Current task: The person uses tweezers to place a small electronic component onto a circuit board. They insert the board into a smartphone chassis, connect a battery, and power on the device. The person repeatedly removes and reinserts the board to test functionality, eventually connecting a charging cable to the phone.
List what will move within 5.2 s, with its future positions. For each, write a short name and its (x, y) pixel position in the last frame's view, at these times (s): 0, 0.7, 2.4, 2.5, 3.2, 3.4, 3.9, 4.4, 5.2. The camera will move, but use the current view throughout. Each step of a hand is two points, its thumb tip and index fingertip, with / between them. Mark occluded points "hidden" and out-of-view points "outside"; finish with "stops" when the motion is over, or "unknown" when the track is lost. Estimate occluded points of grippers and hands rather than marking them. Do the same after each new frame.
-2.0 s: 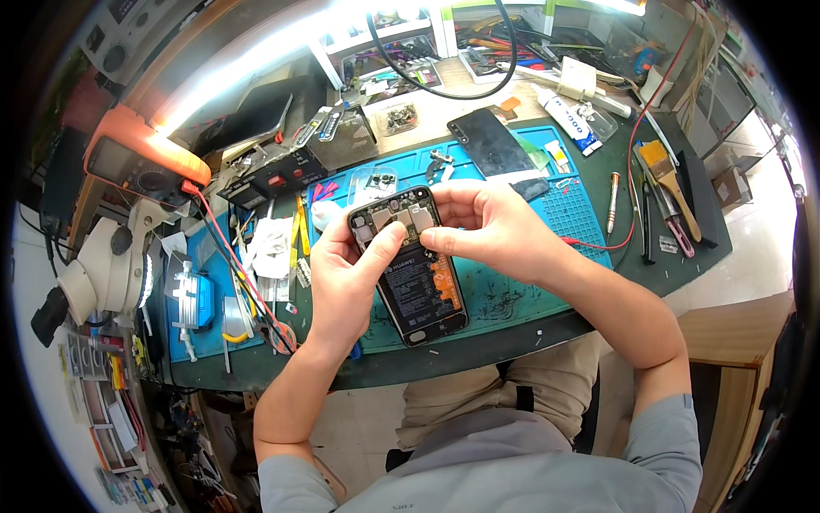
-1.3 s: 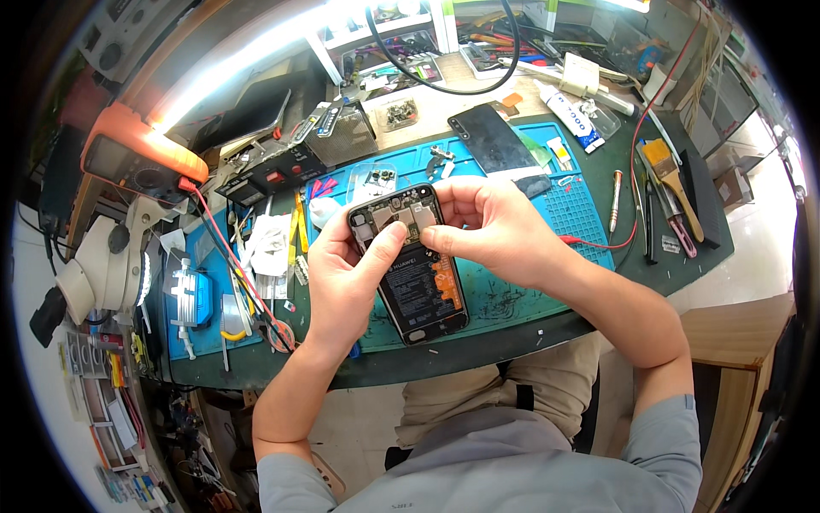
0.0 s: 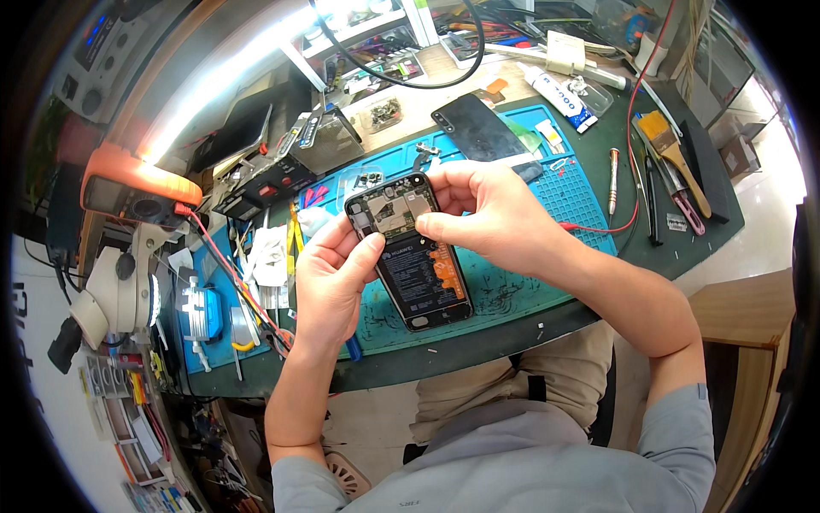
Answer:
black Honor smartphone with open back: (410, 251) (410, 252) (404, 253) (404, 253) (405, 252) (404, 252) (397, 247) stops
left hand: (377, 237)/(377, 204) (379, 240)/(374, 204) (378, 233)/(373, 202) (378, 233)/(373, 202) (378, 233)/(374, 202) (374, 233)/(372, 203) (364, 227)/(365, 205) stops
right hand: (421, 227)/(407, 203) (420, 228)/(406, 207) (418, 227)/(401, 199) (418, 227)/(401, 199) (415, 224)/(403, 205) (416, 226)/(401, 201) (415, 238)/(395, 195) (423, 236)/(426, 222) (413, 230)/(412, 210)

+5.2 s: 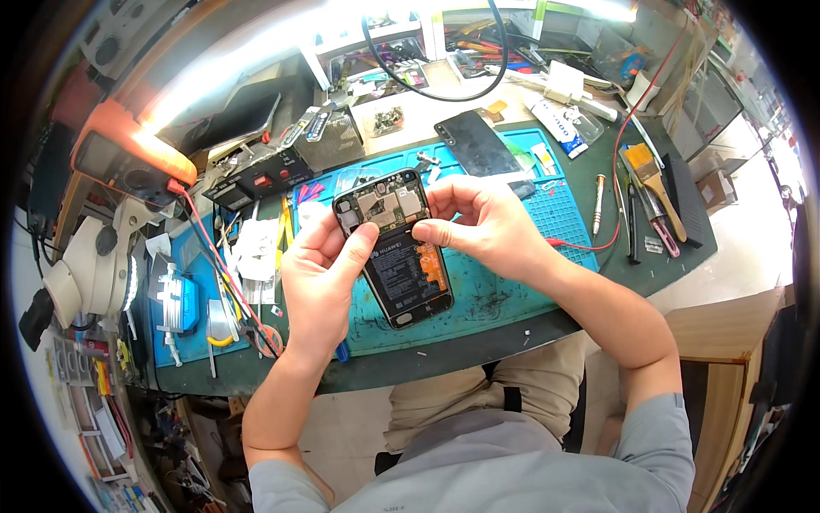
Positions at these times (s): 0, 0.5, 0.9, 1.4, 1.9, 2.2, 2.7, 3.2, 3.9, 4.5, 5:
black Honor smartphone with open back: (393, 248) (392, 249) (392, 248) (393, 249) (389, 249) (409, 234) (447, 262) (450, 274) (446, 240) (463, 242) (461, 238)
left hand: (369, 231)/(366, 200) (392, 239)/(363, 199) (390, 237)/(363, 200) (390, 236)/(363, 200) (387, 231)/(362, 198) (370, 226)/(353, 186) (381, 257)/(395, 242) (400, 283)/(403, 275) (403, 236)/(422, 136) (416, 216)/(455, 101) (418, 211)/(453, 107)
right hand: (416, 232)/(413, 214) (411, 237)/(411, 218) (409, 235)/(413, 224) (408, 238)/(413, 225) (407, 249)/(402, 216) (425, 217)/(411, 186) (440, 230)/(418, 217) (441, 249)/(417, 234) (444, 234)/(415, 227) (455, 202)/(417, 228) (456, 197)/(417, 226)

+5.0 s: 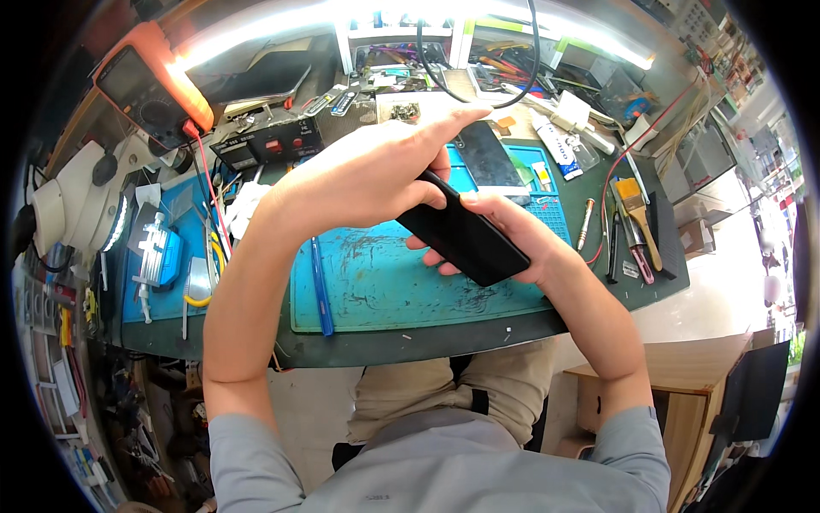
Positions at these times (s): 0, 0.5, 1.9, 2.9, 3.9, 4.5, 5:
black Honor smartphone with open back: (463, 231) (464, 233) (461, 230) (453, 225) (454, 187) stops
left hand: (429, 198)/(480, 111) (421, 199)/(484, 114) (421, 195)/(486, 115) (423, 191)/(481, 114) (419, 157)/(429, 132) (428, 163)/(431, 139) (422, 135)/(415, 118)
right hand: (465, 192)/(420, 215) (464, 195)/(421, 217) (462, 192)/(421, 216) (466, 182)/(414, 205) (437, 232)/(431, 176) (441, 228)/(432, 178) (447, 220)/(441, 161)

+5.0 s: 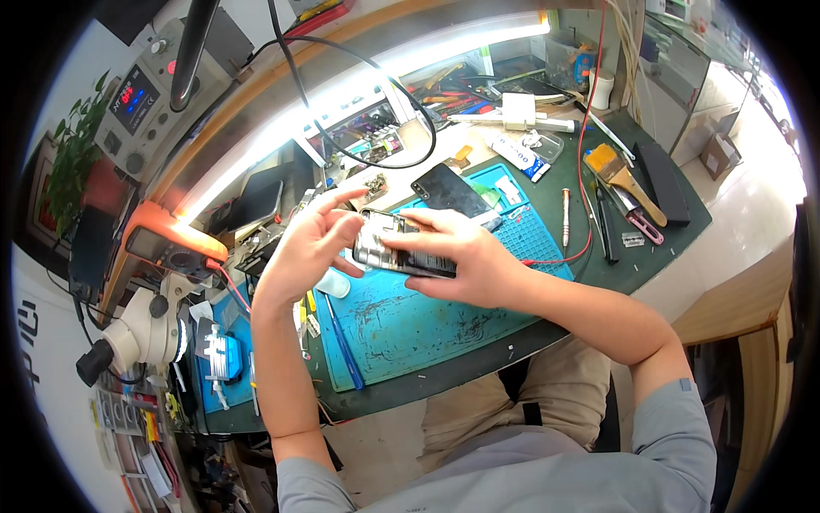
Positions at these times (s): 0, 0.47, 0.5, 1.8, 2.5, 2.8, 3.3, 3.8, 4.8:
black Honor smartphone with open back: (409, 245) (400, 264) (400, 265) (408, 285) (409, 283) (410, 283) (410, 283) (410, 284) (419, 280)
left hand: (365, 218)/(366, 199) (375, 290)/(360, 234) (378, 291)/(366, 240) (394, 296)/(393, 265) (395, 296)/(393, 266) (396, 297)/(394, 267) (396, 296)/(394, 270) stops
right hand: (414, 275)/(389, 231) (407, 303)/(380, 264) (408, 303)/(380, 266) (406, 286)/(406, 273) (414, 279)/(413, 271) (415, 277)/(414, 271) (413, 274)/(412, 272) (412, 279)/(412, 274) (466, 186)/(474, 180)

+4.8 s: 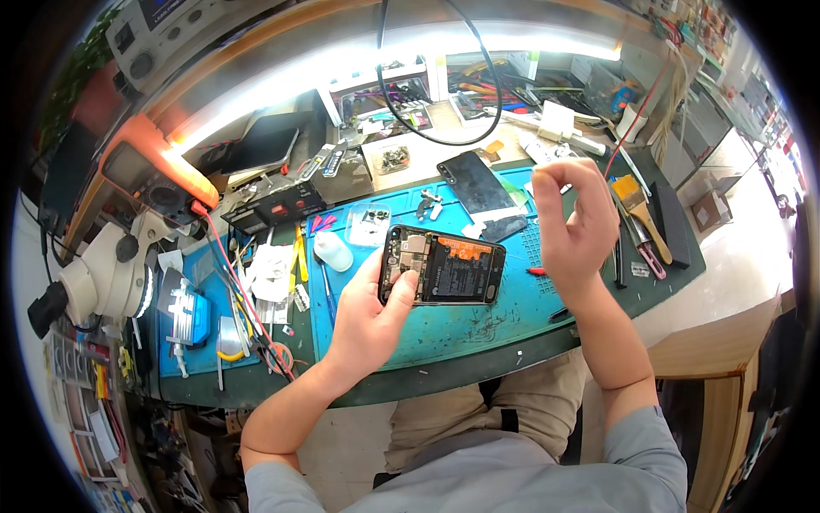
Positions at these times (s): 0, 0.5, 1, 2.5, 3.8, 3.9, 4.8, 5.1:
black Honor smartphone with open back: (442, 268) (432, 274) (426, 259) (539, 289) (430, 296) stops
left hand: (413, 277)/(417, 258) (386, 265)/(393, 241) (364, 244)/(398, 231) (387, 248)/(406, 191) (403, 302)/(397, 277) (403, 303)/(397, 277) (176, 212)/(184, 184) (222, 217)/(228, 204)
right hand: (524, 180)/(535, 177) (488, 207)/(479, 198) (439, 283)/(408, 241) (552, 257)/(533, 245) (438, 279)/(466, 275) (438, 280)/(467, 275) unknown

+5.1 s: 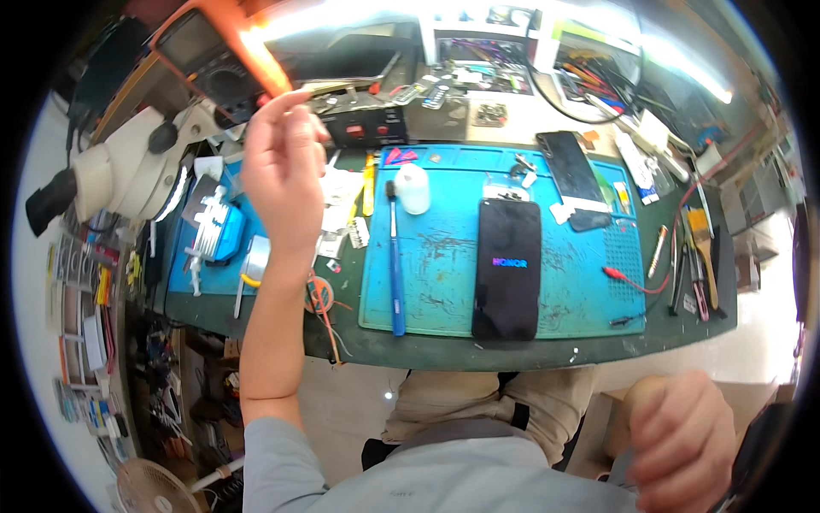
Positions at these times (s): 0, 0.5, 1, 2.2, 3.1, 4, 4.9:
blue toothbrush: (395, 260) (393, 260) (229, 264) (254, 265) stops
left hand: (305, 110)/(316, 98) (415, 266)/(378, 277) (252, 281)/(244, 296) (86, 112)/(86, 109) (187, 341)/(179, 331) (194, 167)/(196, 151) (184, 167)/(186, 153)
right hand: outside (604, 224)/(601, 226) (593, 215)/(592, 224) (629, 327)/(632, 312) (605, 348)/(607, 331) (653, 329)/(651, 312) (652, 322)/(650, 308)

